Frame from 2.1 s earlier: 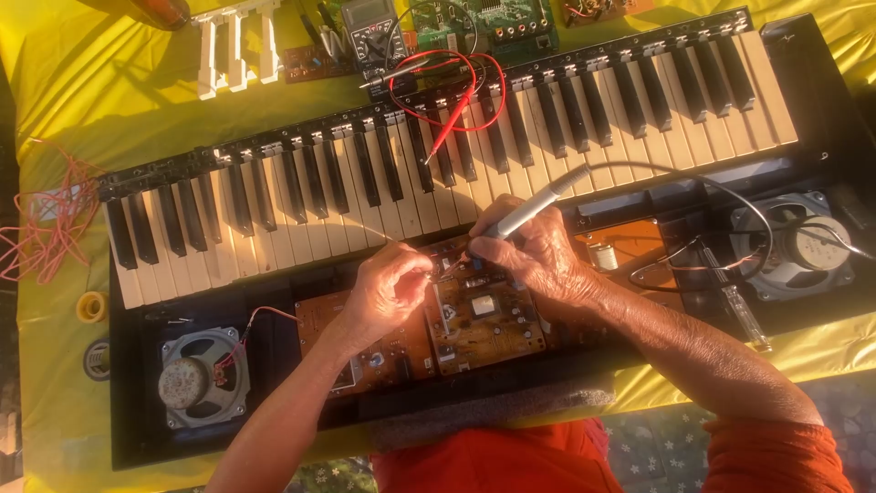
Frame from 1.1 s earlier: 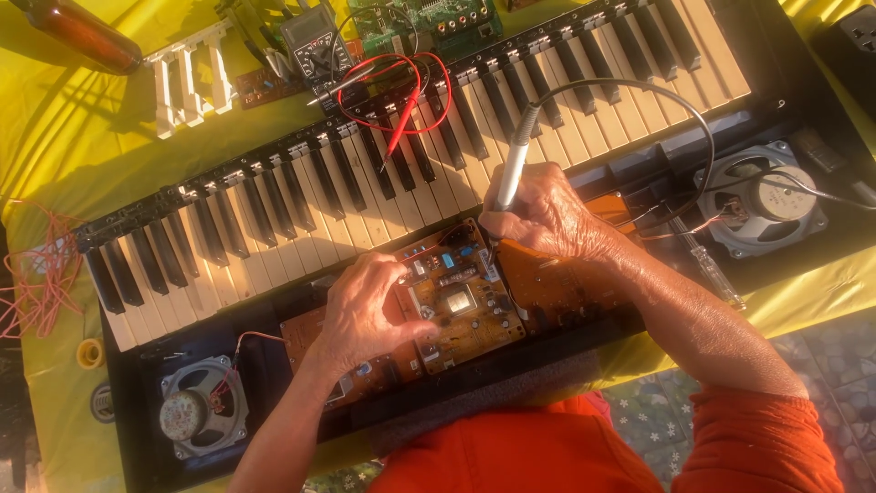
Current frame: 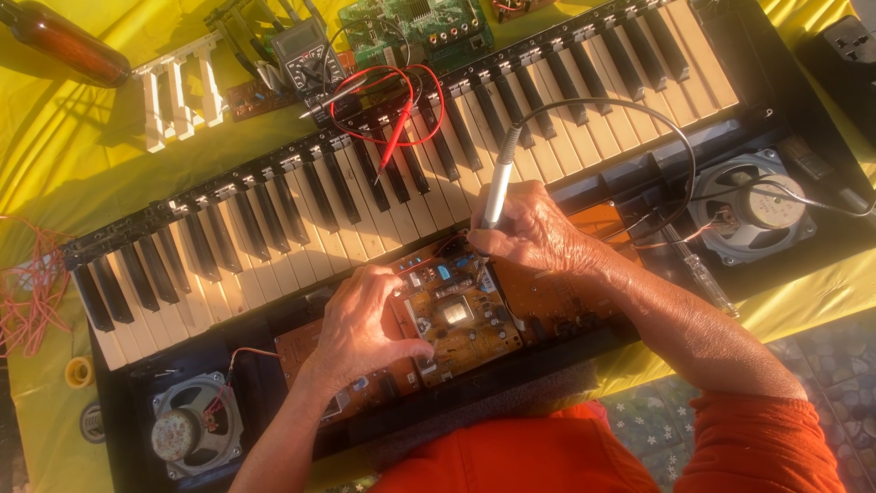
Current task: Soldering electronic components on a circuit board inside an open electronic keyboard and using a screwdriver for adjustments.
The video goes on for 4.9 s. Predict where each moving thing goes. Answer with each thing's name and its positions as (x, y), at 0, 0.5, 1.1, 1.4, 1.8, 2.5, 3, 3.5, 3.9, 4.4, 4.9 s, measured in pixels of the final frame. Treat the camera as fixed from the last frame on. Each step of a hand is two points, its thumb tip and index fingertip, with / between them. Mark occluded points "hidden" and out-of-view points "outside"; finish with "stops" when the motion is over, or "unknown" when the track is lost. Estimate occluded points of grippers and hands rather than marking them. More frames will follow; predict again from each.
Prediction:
grey soldering iron: (497, 193) (498, 198) (487, 209) (484, 210) (482, 213) (483, 212) (485, 214) (487, 222) (488, 210) (420, 223) (397, 253)
right hand: (474, 234)/(475, 223) (474, 239)/(475, 228) (465, 248)/(466, 237) (465, 250)/(466, 239) (465, 254)/(466, 242) (462, 260)/(462, 247) (457, 265)/(456, 252) (466, 260)/(467, 261) (468, 240)/(461, 244) (437, 264)/(453, 259) (429, 283)/(443, 277)

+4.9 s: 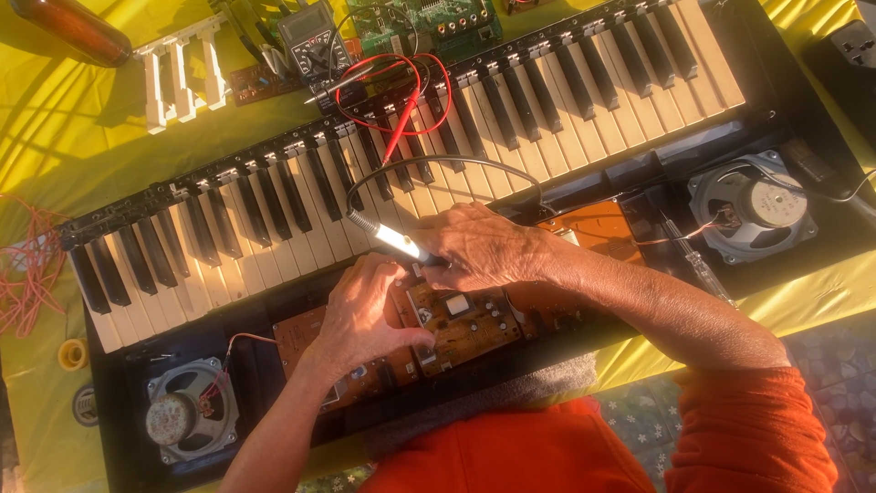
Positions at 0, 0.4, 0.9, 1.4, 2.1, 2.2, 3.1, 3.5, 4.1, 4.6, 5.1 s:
grey soldering iron: (400, 242) (415, 239) (513, 174) (500, 195) (494, 212) (493, 216) (503, 213) (491, 229) (536, 215) (597, 273) (608, 311)
right hand: (432, 274)/(445, 268) (432, 260)/(445, 256) (468, 243)/(487, 245) (466, 252)/(480, 250) (475, 260)/(476, 253) (475, 260)/(476, 252) (457, 252)/(456, 243) (451, 251)/(450, 241) (484, 243)/(484, 233) (536, 299)/(536, 288) (542, 313)/(540, 306)

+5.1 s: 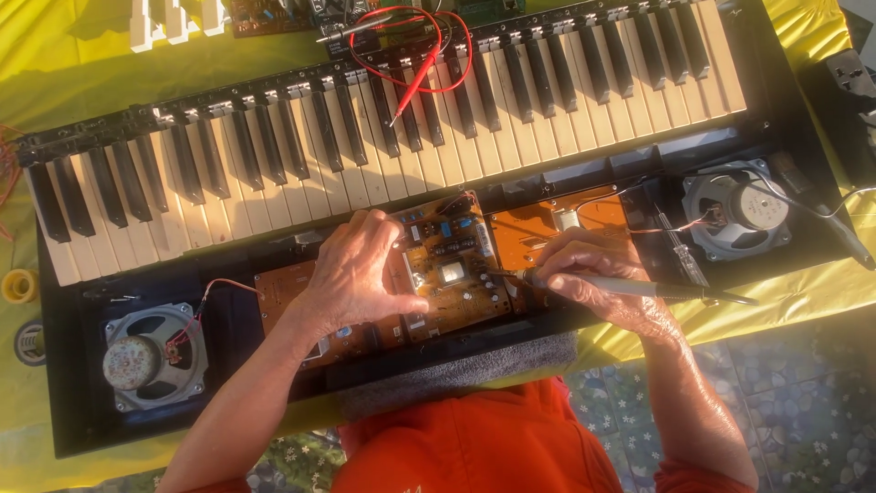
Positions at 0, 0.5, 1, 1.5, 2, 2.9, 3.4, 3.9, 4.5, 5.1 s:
grey soldering iron: (609, 285) (608, 292) (618, 298) (629, 280) (615, 270) (576, 301) (570, 287) (590, 270) (573, 248) (564, 251)
left hand: (422, 309)/(395, 242) (429, 312)/(397, 245) (432, 310)/(395, 247) (430, 317)/(403, 224) (430, 316)/(401, 218) (427, 316)/(414, 212) (422, 288)/(399, 227) (423, 312)/(384, 215) (428, 311)/(391, 222) (429, 311)/(390, 219)
right hand: (545, 282)/(541, 277) (531, 287)/(527, 280) (545, 294)/(549, 281) (556, 272)/(560, 272) (552, 265)/(556, 272) (520, 329)/(500, 289) (517, 302)/(513, 272) (542, 268)/(543, 252) (516, 253)/(518, 241) (507, 259)/(509, 247)

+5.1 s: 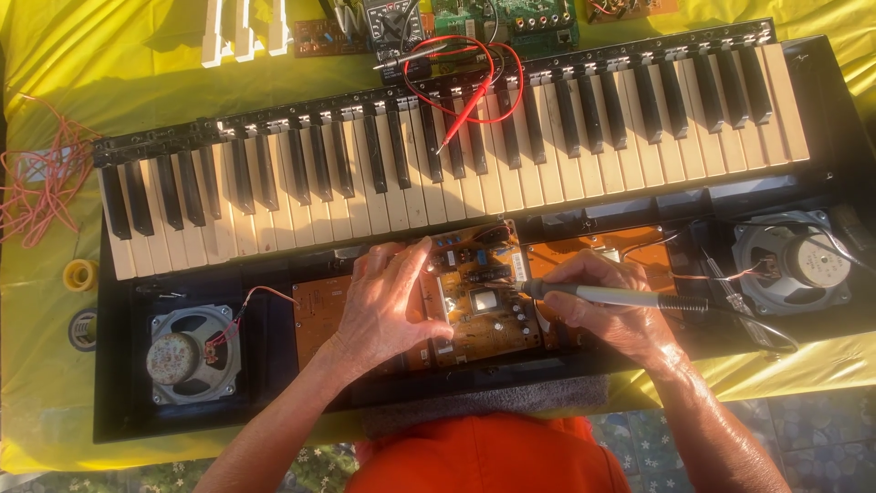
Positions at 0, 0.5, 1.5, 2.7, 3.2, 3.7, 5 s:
grey soldering iron: (605, 294) (589, 276) (521, 307) (470, 316) (502, 272) (505, 251) (523, 229)
right hand: (545, 297)/(547, 284) (525, 293)/(524, 273) (480, 300)/(475, 281) (476, 290)/(472, 274) (490, 282)/(486, 269) (477, 264)/(474, 251) (481, 256)/(480, 247)

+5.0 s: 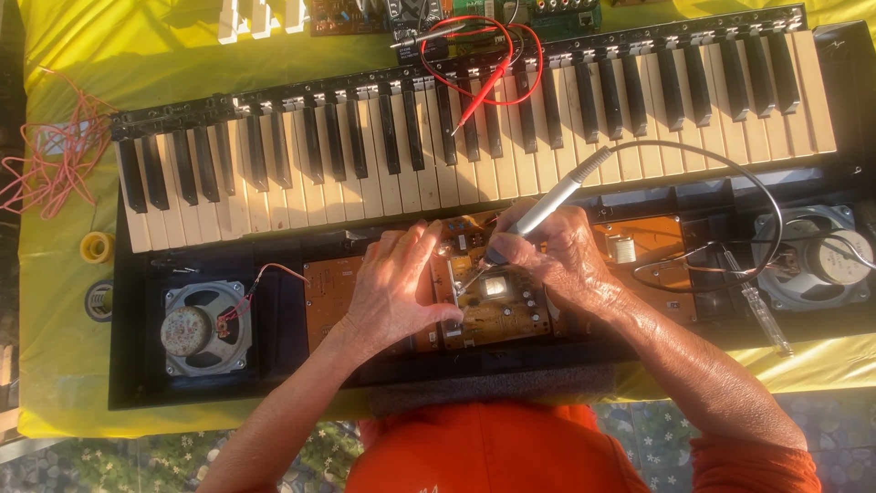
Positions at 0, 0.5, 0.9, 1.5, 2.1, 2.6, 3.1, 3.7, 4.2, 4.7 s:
grey soldering iron: (541, 210) (541, 208) (546, 202) (546, 198) outside (810, 194) outside outside stops
clear-handled tester screwdriver: (757, 301) (757, 301) (757, 301) (757, 301) (757, 301) (757, 301) (757, 301) (757, 301) (757, 301) (737, 286)
right hand: (497, 235)/(495, 228) (491, 233)/(496, 231) (497, 230)/(497, 229) (495, 229)/(493, 232) (826, 166)/(833, 146) (783, 193)/(747, 189) outside outside (803, 307)/(804, 309) (754, 322)/(760, 319)

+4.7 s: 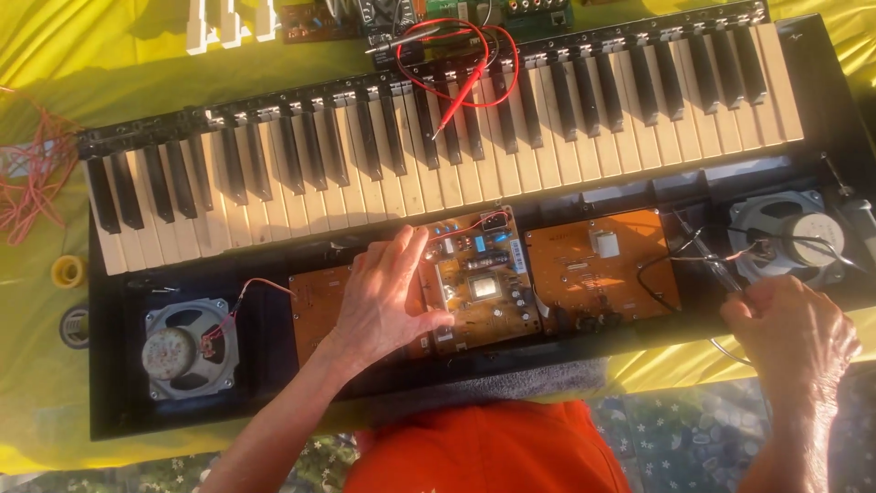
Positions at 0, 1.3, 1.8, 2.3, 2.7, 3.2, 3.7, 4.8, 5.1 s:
clear-handled tester screwdriver: (720, 271) (527, 266) (499, 277) (495, 289) (496, 289) (495, 289) (494, 290) (486, 292) (487, 293)
left hand: (457, 324)/(420, 234) (491, 272)/(492, 272) (480, 274)/(468, 275) (435, 300)/(434, 301) (444, 305)/(433, 299) (450, 306)/(434, 300) (448, 305)/(437, 304) (438, 296)/(437, 305) (441, 296)/(437, 302)
right hand: (738, 304)/(744, 301) (553, 270)/(530, 254) (501, 279)/(520, 267) (512, 288)/(524, 275) (517, 287)/(526, 277) (515, 288)/(525, 277) (515, 290)/(522, 279) (497, 294)/(511, 288) (501, 296)/(518, 290)

